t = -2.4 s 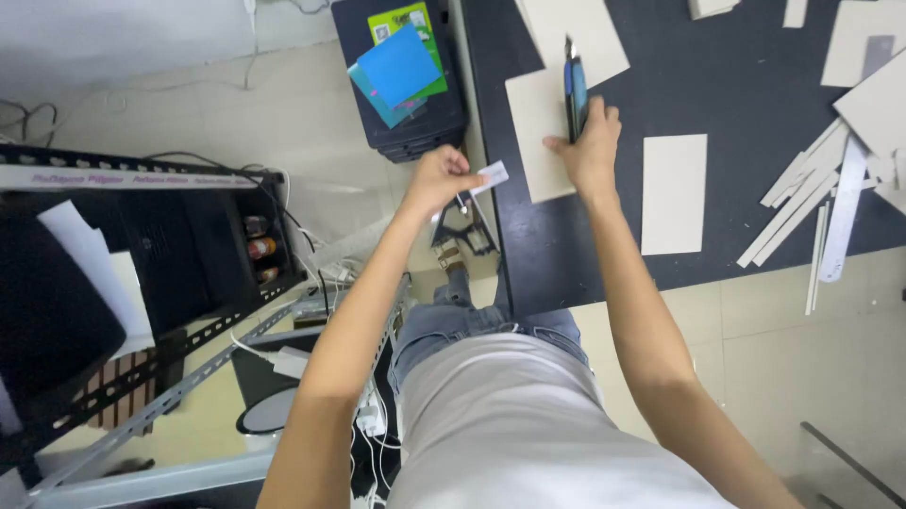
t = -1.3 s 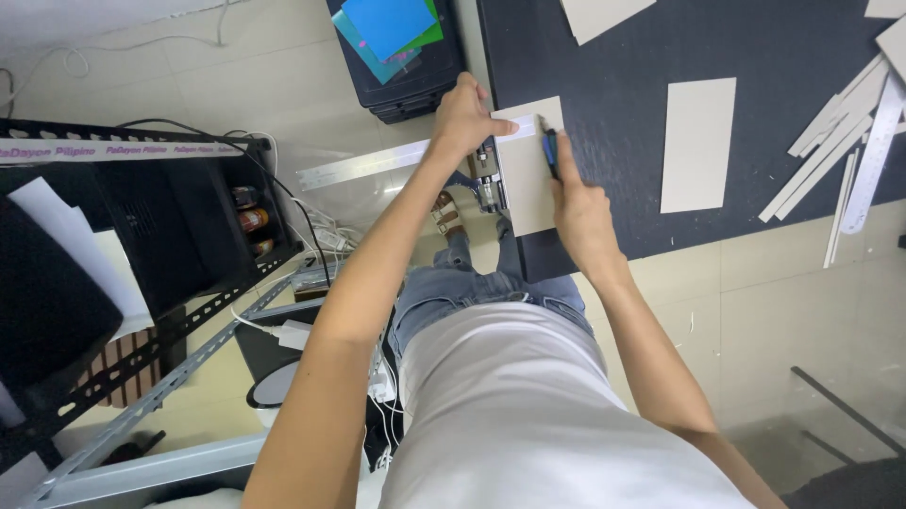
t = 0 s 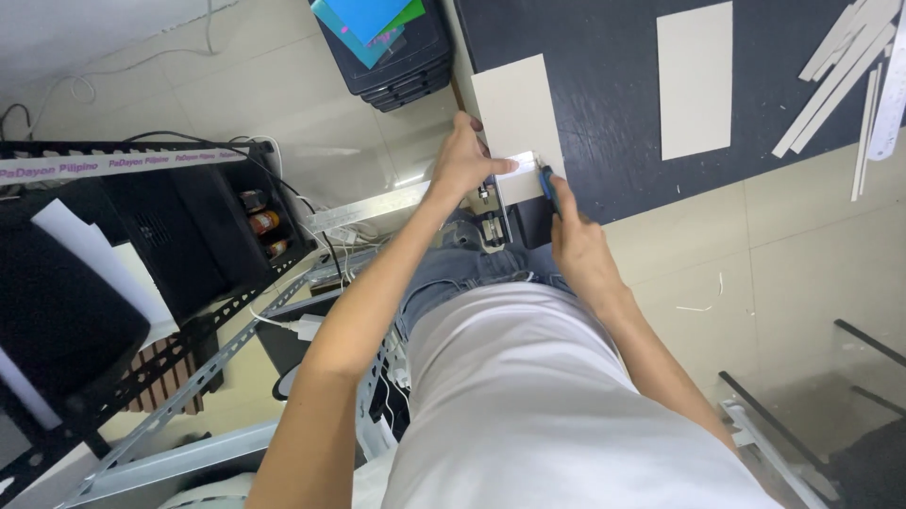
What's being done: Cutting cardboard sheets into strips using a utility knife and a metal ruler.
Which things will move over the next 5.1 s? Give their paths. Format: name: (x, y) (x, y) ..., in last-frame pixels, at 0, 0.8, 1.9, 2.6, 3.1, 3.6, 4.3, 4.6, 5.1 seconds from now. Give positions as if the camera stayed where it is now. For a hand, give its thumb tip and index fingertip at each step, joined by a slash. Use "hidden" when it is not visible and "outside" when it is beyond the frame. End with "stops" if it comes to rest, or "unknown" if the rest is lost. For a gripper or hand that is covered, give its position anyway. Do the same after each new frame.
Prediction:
blue utility knife held with a pen: (548, 184) (669, 130) outside outside (608, 97) (567, 68) (529, 107) (534, 125) (569, 123)
combination square: (450, 191) (486, 174) (388, 157) (377, 187) (432, 132) (430, 124) (429, 124) (426, 127) (445, 182)
cardboard sheet: (518, 124) (584, 100) (689, 62) (702, 54) stops
cardboard sheet: outside outside outside outside (530, 112) (525, 129) (517, 130) stops
left hand: (513, 170)/(479, 129) (541, 158)/(510, 117) (470, 174)/(426, 67) (457, 185)/(400, 99) (482, 105)/(457, 90) (502, 94)/(467, 64) (505, 92)/(461, 63) (504, 91)/(459, 61) (519, 156)/(481, 117)
right hand: (556, 219)/(550, 180) (629, 153)/(668, 106) outside outside (585, 138)/(614, 111) (551, 105)/(570, 77) (537, 144)/(544, 91) (542, 164)/(549, 110) (570, 152)/(586, 105)

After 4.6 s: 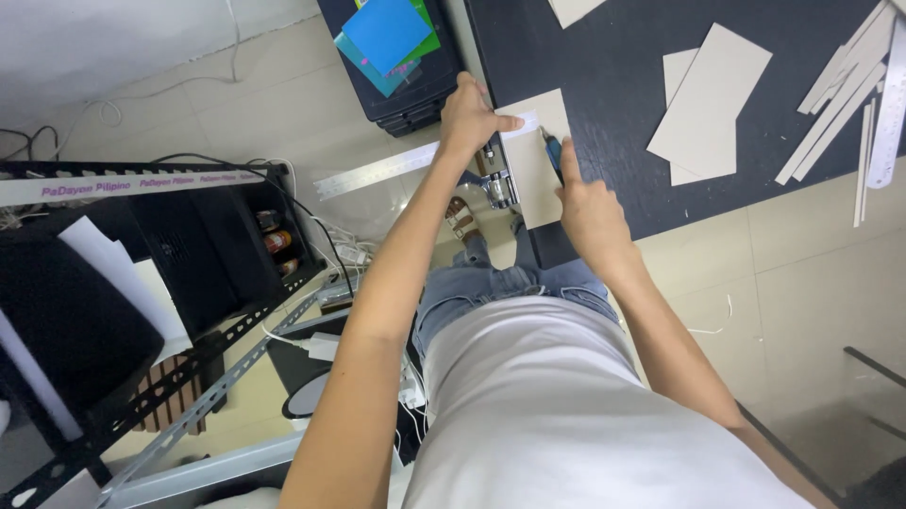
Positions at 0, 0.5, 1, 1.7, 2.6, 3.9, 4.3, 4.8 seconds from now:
blue utility knife held with a pen: (553, 156) (587, 154) (577, 221) (665, 161) outside (560, 160) (554, 176) (577, 162)
combination square: (450, 156) (467, 206) (474, 228) (517, 218) (467, 165) (451, 181) (452, 182) (468, 165)
cardboard sheet: (535, 160) (535, 155) (542, 155) (588, 139) (732, 88) stops
cardboard sheet: (575, 10) (575, 10) (575, 10) (575, 10) outside (537, 186) (537, 186) (528, 156)
left hand: (524, 123)/(482, 97) (538, 183)/(501, 147) (542, 202)/(505, 172) (585, 197)/(551, 158) (517, 139)/(492, 103) (515, 149)/(485, 132) (519, 152)/(487, 134) (515, 145)/(482, 114)
right hand: (561, 192)/(567, 142) (587, 180)/(602, 138) (587, 255)/(581, 217) (632, 183)/(653, 161) outside (564, 186)/(577, 159) (564, 206)/(569, 169) (569, 170)/(582, 131)

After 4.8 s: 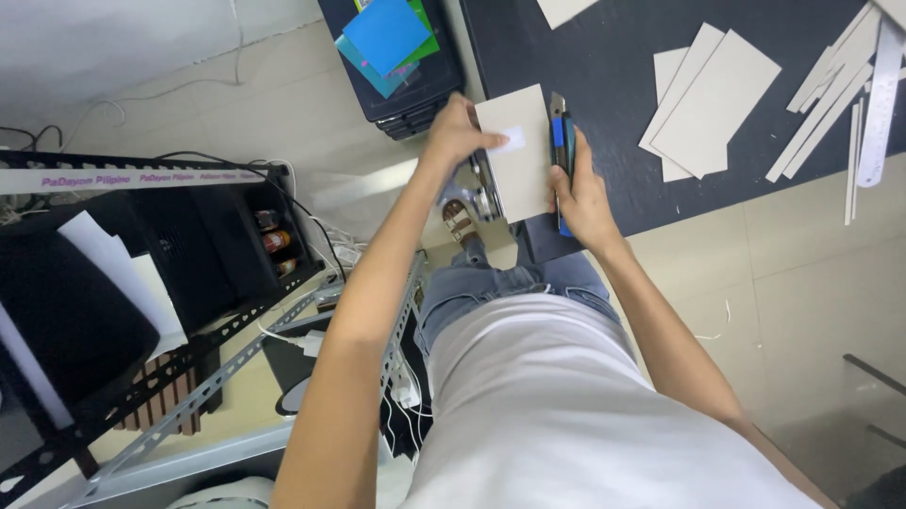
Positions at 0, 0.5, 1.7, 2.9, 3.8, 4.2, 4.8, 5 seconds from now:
blue utility knife held with a pen: (563, 158) (567, 206) (739, 71) outside (595, 80) (573, 85) (534, 123) (538, 130)
combination square: (460, 163) (458, 220) (495, 172) (524, 156) (442, 153) (444, 138) stops
cardboard sheet: (517, 153) (522, 151) (722, 107) (717, 101) stops
cardboard sheet: (563, 10) (563, 10) (563, 10) outside (536, 127) (528, 138) (521, 134) (521, 135)
left hand: (506, 144)/(474, 113) (523, 199)/(491, 171) (561, 154)/(531, 84) (591, 141)/(546, 54) (497, 124)/(473, 106) (506, 114)/(479, 90) stops
right hand: (556, 166)/(569, 128) (575, 237)/(573, 197) (704, 111)/(752, 68) (630, 19)/outside (585, 118)/(604, 84) (552, 115)/(571, 93) (539, 160)/(552, 110) (539, 160)/(554, 113)

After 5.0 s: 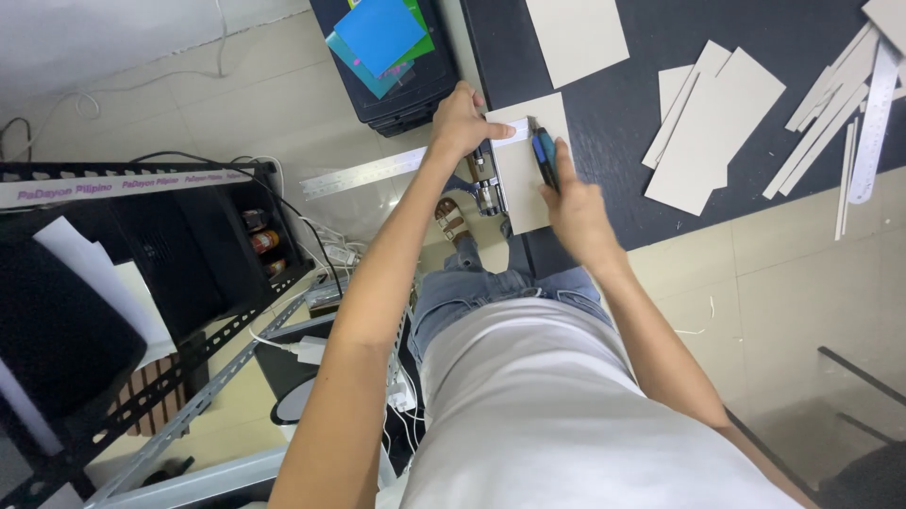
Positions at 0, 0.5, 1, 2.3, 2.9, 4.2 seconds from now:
blue utility knife held with a pen: (545, 157) (650, 161) (498, 62) (544, 152) (642, 153) (576, 123)
combination square: (450, 156) (463, 187) (428, 218) (445, 158) (472, 186) (444, 160)
cardboard sheet: (528, 164) (542, 157) (549, 155) (526, 162) (536, 135) (534, 163)
left hand: (515, 133)/(479, 109) (490, 155)/(479, 147) (470, 196)/(460, 172) (510, 131)/(480, 106) (491, 146)/(471, 133) (508, 134)/(475, 111)
right hand: (545, 188)/(561, 141) (588, 184)/(618, 172) (519, 101)/(516, 81) (552, 184)/(559, 140) (585, 162)/(607, 152) (564, 146)/(585, 117)

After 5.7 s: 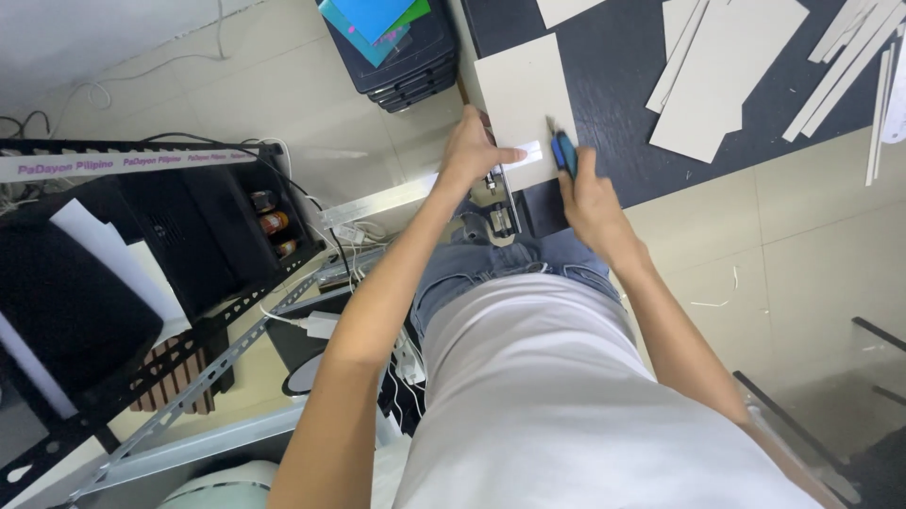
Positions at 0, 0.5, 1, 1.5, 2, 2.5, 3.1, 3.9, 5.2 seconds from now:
blue utility knife held with a pen: (563, 153) (557, 189) (691, 129) outside (619, 60) (578, 28) (555, 85) (574, 130) (559, 180)
combination square: (456, 181) (457, 182) (481, 166) (513, 85) (447, 143) (434, 114) (434, 115) (434, 115) (462, 194)
cardboard sheet: (525, 112) (529, 110) (624, 104) (700, 94) stops
cardboard sheet: (566, 10) (566, 10) (566, 10) outside (545, 72) (535, 107) (524, 115) (523, 115) (534, 117)
left hand: (522, 156)/(487, 125) (525, 158)/(487, 124) (549, 145)/(523, 106) (580, 76)/outside (498, 121)/(478, 105) (504, 81)/(478, 67) (503, 84)/(470, 59) (506, 84)/(472, 54) (531, 165)/(492, 131)
right hand: (566, 176)/(574, 161) (565, 214)/(572, 204) (654, 136)/(681, 112) outside (587, 84)/(626, 44) (557, 63)/(585, 21) (549, 113)/(567, 87) (562, 128)/(568, 137) (565, 204)/(573, 202)

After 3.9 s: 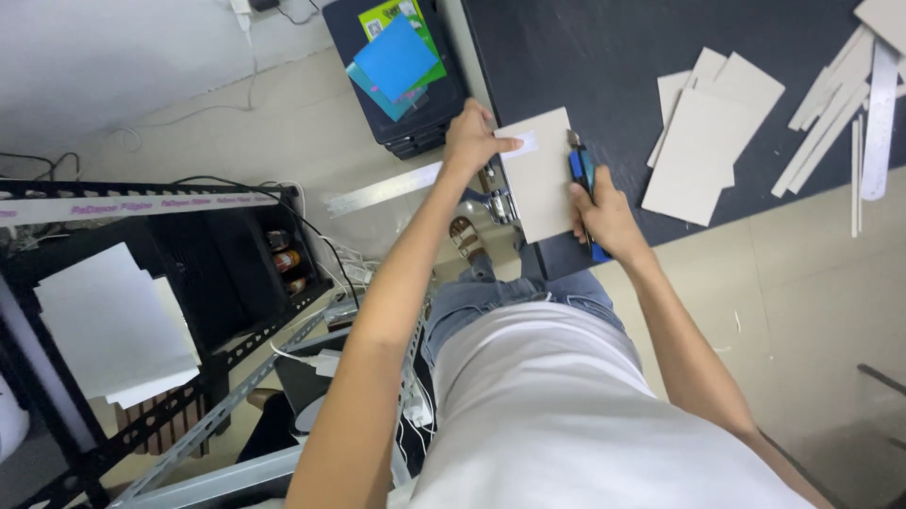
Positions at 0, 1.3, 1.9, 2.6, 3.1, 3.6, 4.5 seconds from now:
blue utility knife held with a pen: (583, 187) (570, 229) (573, 229) (785, 195) (896, 178) outside (885, 167)
combination square: (456, 171) (479, 240) (483, 240) (493, 218) (490, 115) outside outside
steel ruler: (879, 116) (879, 116) (879, 116) (879, 116) (898, 75) outside (850, 10)
cardboard sheet: (705, 69) (705, 69) (705, 69) (705, 69) (705, 69) (705, 69) (723, 44)
cardboard sheet: (752, 88) (752, 88) (752, 88) (752, 88) (752, 88) (752, 88) (769, 42)
cardboard sheet: (691, 157) (691, 157) (691, 157) (691, 157) (691, 157) (691, 157) (733, 123)
cardboard sheet: (538, 174) (546, 174) (549, 174) (565, 134) (596, 27) stops
left hand: (520, 145)/(490, 120) (543, 216)/(507, 185) (545, 215)/(506, 184) (567, 180)/(533, 153) (566, 67)/(517, 47) outside (702, 187)/(725, 117)
right hand: (572, 184)/(578, 192) (576, 251)/(583, 249) (580, 249)/(587, 247) (756, 184)/(795, 194) (863, 166)/(905, 179) outside (850, 168)/(861, 145)

